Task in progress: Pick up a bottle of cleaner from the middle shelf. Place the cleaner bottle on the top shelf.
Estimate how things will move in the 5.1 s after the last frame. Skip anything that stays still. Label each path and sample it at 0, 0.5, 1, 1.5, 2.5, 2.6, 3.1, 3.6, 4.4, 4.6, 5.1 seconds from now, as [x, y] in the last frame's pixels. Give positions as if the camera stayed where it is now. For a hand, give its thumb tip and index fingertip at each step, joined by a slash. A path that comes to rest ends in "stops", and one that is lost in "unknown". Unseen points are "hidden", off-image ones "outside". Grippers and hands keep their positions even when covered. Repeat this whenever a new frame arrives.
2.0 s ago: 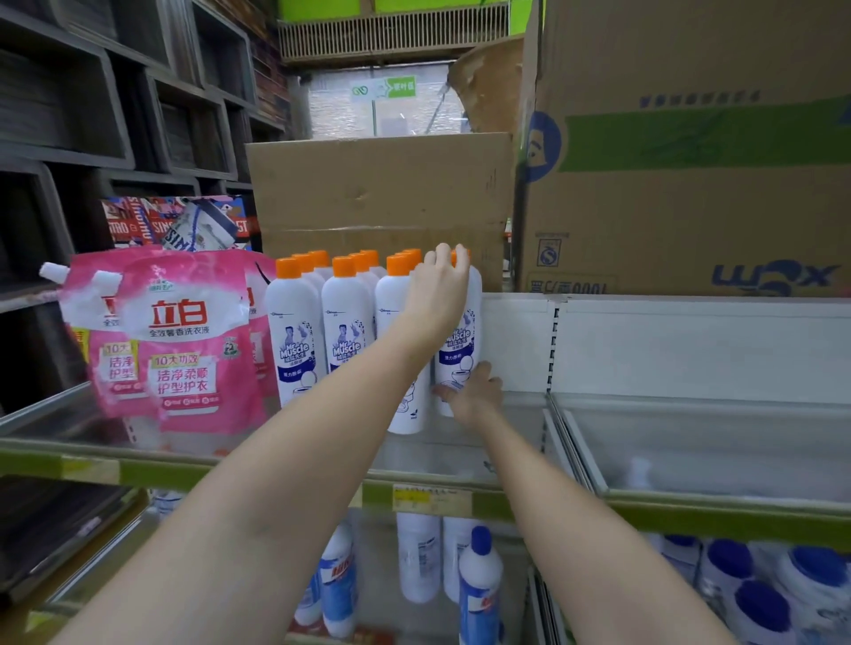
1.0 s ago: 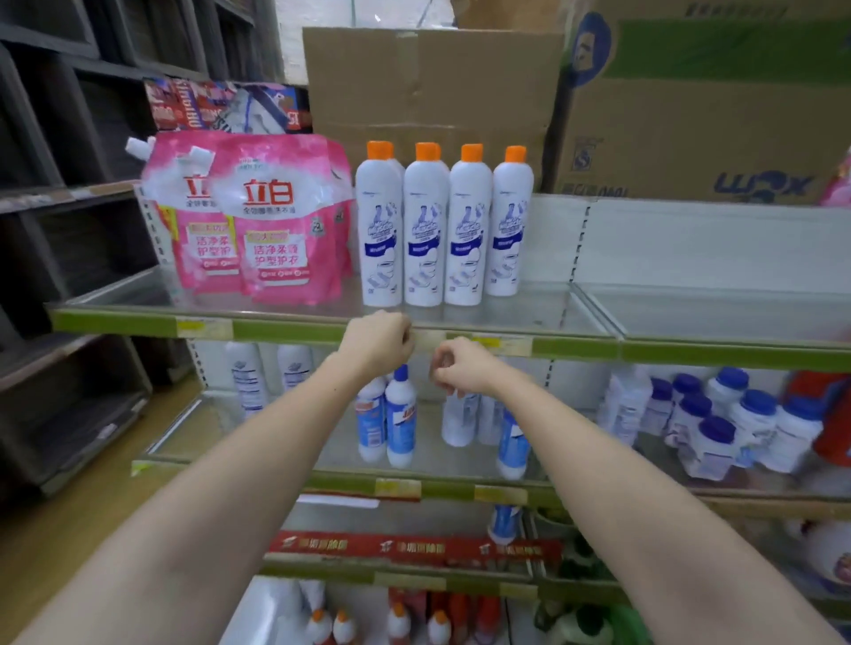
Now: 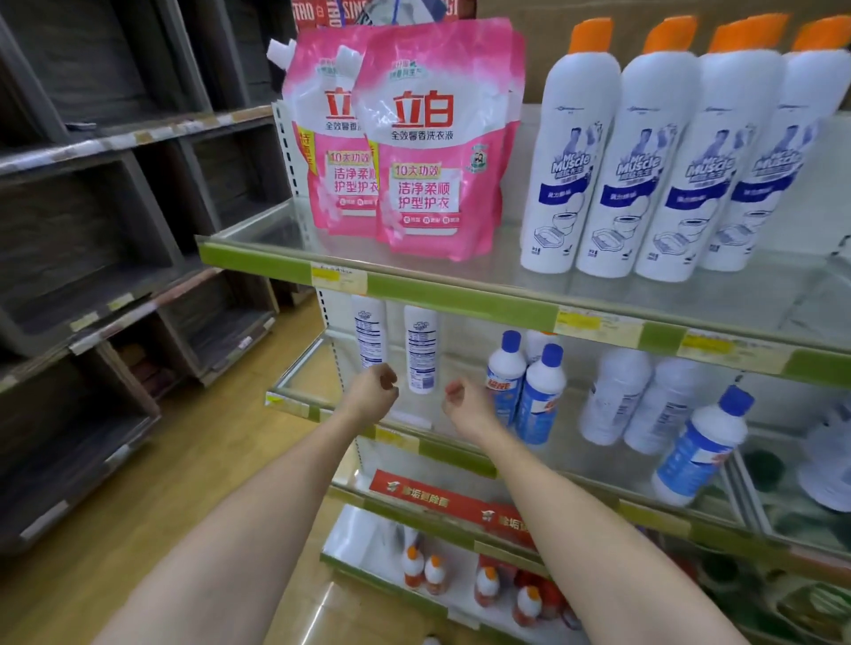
tall white cleaner bottle with orange cap: [422, 346] [422, 346] [419, 347] [402, 393] outside outside outside outside outside outside [796, 174]
left hand: [390, 390]/[392, 383] [407, 344]/[401, 330] [426, 353]/[419, 339] [424, 370]/[418, 363] [843, 607]/[786, 595] outside outside outside outside outside outside
right hand: [447, 406]/[447, 394] [422, 377]/[437, 361] [411, 385]/[432, 370] [403, 428]/[426, 414] outside outside outside outside [784, 275]/[829, 242] [761, 265]/[796, 239] [730, 230]/[762, 222]

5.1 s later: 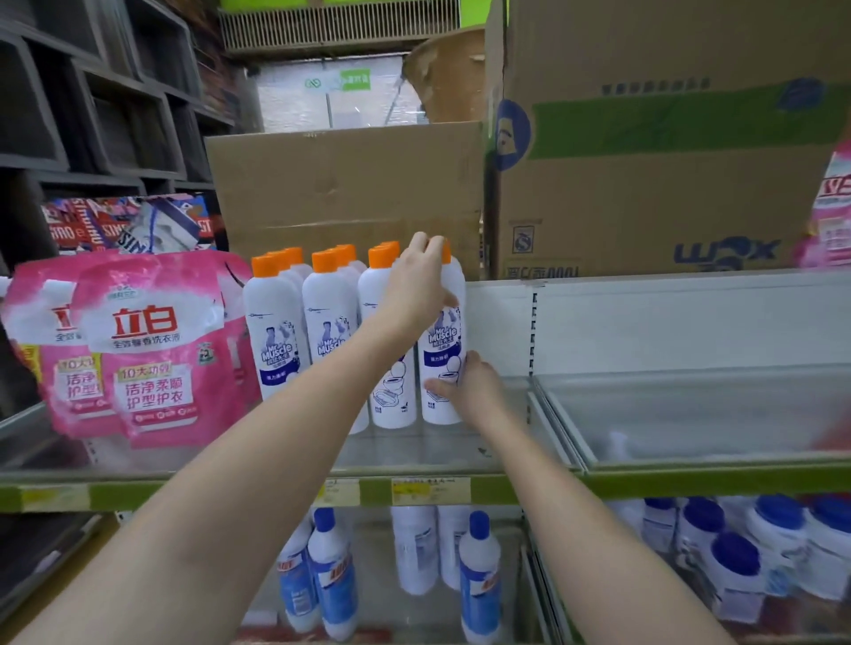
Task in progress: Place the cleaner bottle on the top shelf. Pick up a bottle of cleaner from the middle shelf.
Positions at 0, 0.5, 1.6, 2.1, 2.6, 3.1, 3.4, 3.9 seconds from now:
tall white cleaner bottle with orange cap: [146, 534] [146, 534] [146, 534] [146, 534] [146, 534] [147, 544] [136, 555] [73, 620]
left hand: [456, 299]/[438, 241] [458, 304]/[442, 247] [114, 602]/[108, 609] [23, 631]/[45, 616] [109, 568]/[114, 558] [149, 531]/[145, 518] [138, 546]/[136, 533] [87, 572]/[87, 583]
right hand: [424, 381]/[454, 367] [428, 385]/[457, 372] [248, 602]/[247, 612] [143, 634]/[148, 625] [163, 600]/[176, 581] [156, 576]/[180, 543] [137, 579]/[166, 561] outside

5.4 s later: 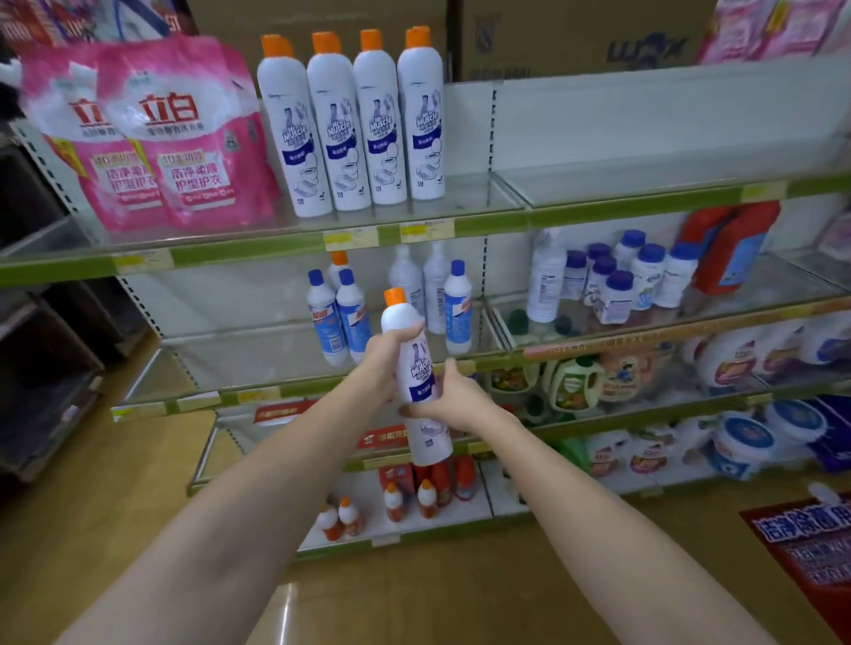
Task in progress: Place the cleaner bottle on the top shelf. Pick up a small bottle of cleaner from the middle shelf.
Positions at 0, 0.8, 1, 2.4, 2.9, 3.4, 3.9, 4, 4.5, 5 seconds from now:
tall white cleaner bottle with orange cap: [415, 379] [370, 173] [334, 112] [285, 138] stops
left hand: [430, 328]/[417, 338] [388, 117]/[382, 124] [350, 44]/[338, 56] [287, 94]/[261, 81] [286, 98]/[263, 95] [278, 123]/[262, 129] [335, 212]/[331, 219] [363, 227]/[357, 235] [496, 281]/[490, 289] [573, 299]/[567, 304]
right hand: [396, 413]/[435, 362] [365, 229]/[377, 216] [324, 161]/[344, 159] [273, 181]/[317, 188] [271, 186]/[314, 187] [309, 194]/[325, 176] [383, 250]/[379, 247] [407, 261]/[402, 260] [539, 301]/[538, 300] [611, 315]/[612, 316]

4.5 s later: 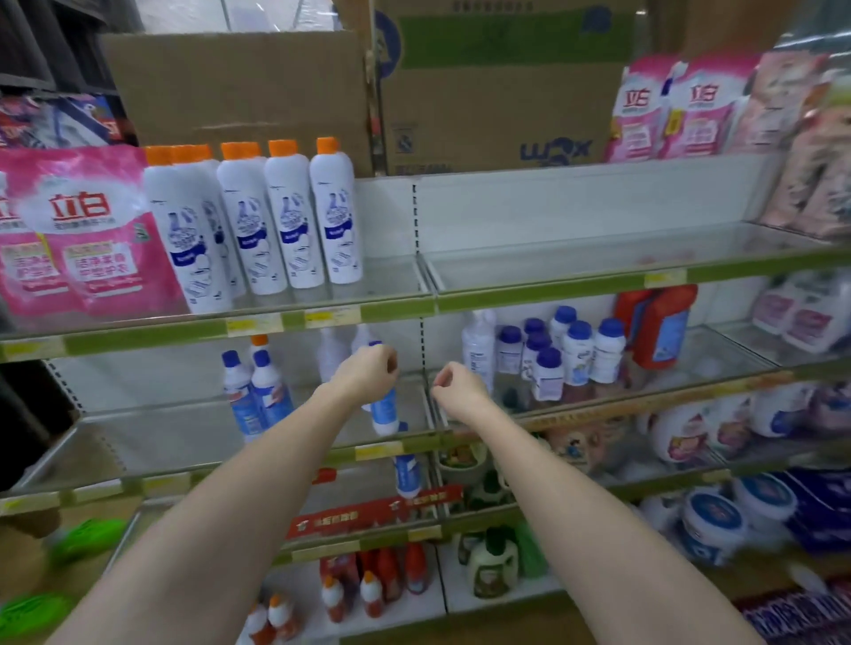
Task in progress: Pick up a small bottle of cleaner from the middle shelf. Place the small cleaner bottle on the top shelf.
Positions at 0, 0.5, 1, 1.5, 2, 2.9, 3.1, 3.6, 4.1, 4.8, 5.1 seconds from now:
small white cleaner bottle with purple cap: [548, 375] [548, 375] [548, 375] [548, 375] [547, 373] [534, 368] [522, 376] [500, 408] [500, 395] [481, 375] [476, 367]
left hand: [392, 369]/[386, 376] [477, 384]/[472, 390] [535, 368]/[536, 373] [542, 366]/[536, 361] [557, 378]/[536, 359] [539, 346]/[522, 352] [535, 337]/[509, 363] [507, 369]/[488, 384] [504, 356]/[496, 385] [492, 343]/[476, 353] [475, 333]/[477, 346]
right hand: [437, 388]/[437, 387] [517, 401]/[519, 401] [566, 384]/[566, 383] [576, 382]/[577, 377] [574, 384]/[563, 370] [538, 363]/[540, 354] [528, 363]/[533, 364] [499, 392]/[497, 403] [519, 384]/[498, 392] [498, 367]/[480, 371] [481, 360]/[488, 363]

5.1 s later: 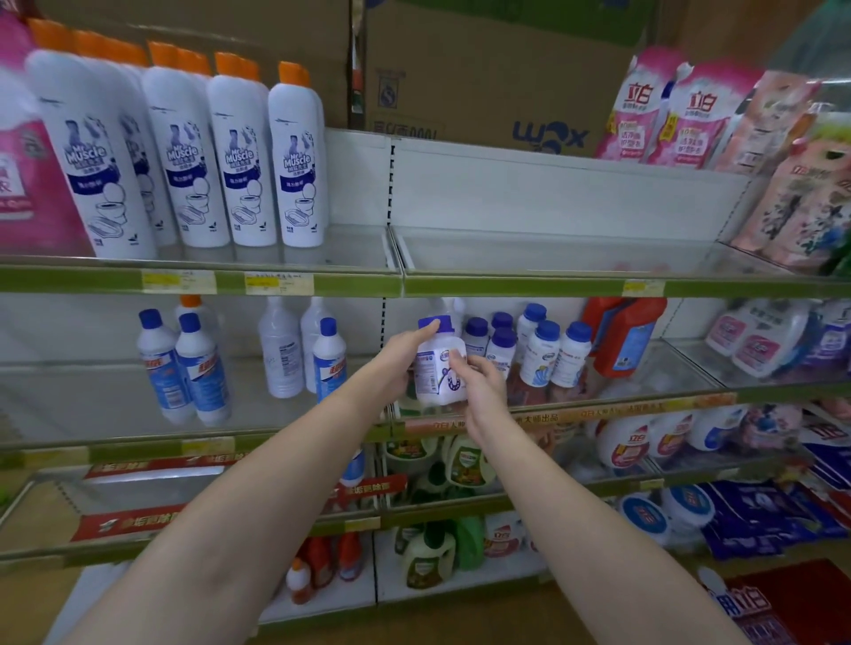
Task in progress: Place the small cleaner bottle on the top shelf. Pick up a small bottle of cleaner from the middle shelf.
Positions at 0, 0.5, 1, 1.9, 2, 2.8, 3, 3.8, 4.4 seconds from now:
small white cleaner bottle with purple cap: [439, 362] [427, 312] [395, 219] [383, 202] [375, 200] [367, 196] [364, 187] stops
left hand: [443, 324]/[443, 339] [443, 279]/[430, 278] [405, 176]/[396, 188] [387, 173]/[379, 168] [378, 172]/[373, 169] [368, 186]/[355, 191] [367, 209]/[362, 209] [421, 345]/[421, 352] [486, 362]/[491, 361]
right hand: [446, 355]/[453, 358] [426, 313]/[433, 309] [425, 262]/[427, 257] [412, 210]/[410, 205] [409, 211]/[405, 207] [409, 210]/[407, 205] [418, 220]/[416, 216] [480, 361]/[480, 357] [513, 365]/[517, 361]

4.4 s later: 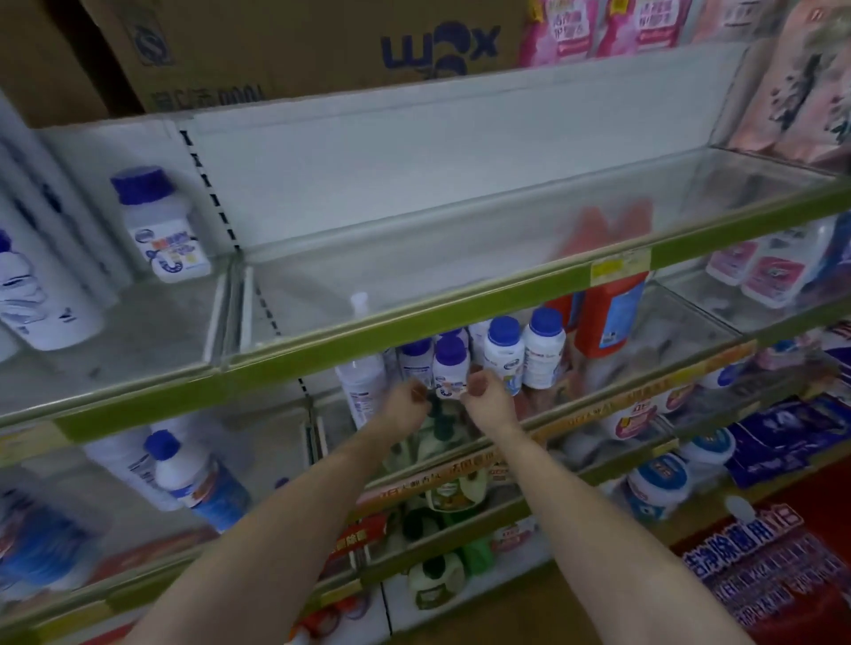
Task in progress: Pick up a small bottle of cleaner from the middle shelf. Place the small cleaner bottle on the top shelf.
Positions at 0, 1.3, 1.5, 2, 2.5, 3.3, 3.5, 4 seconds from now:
small white cleaner bottle with purple cap: [451, 367] [410, 448] [389, 492] [264, 600] [62, 413] [142, 259] [143, 255] [139, 242]
left hand: [425, 404]/[431, 402] [376, 435]/[378, 435] [338, 459]/[344, 467] [226, 532]/[230, 539] outside [40, 303]/[61, 294] [49, 305]/[64, 298] [107, 295]/[128, 303]
right hand: [463, 396]/[468, 388] [408, 421]/[420, 424] [405, 448]/[386, 468] [257, 557]/[281, 537] [23, 367]/[100, 348] [129, 242]/[164, 224] [152, 261]/[184, 245] [216, 262]/[206, 268]

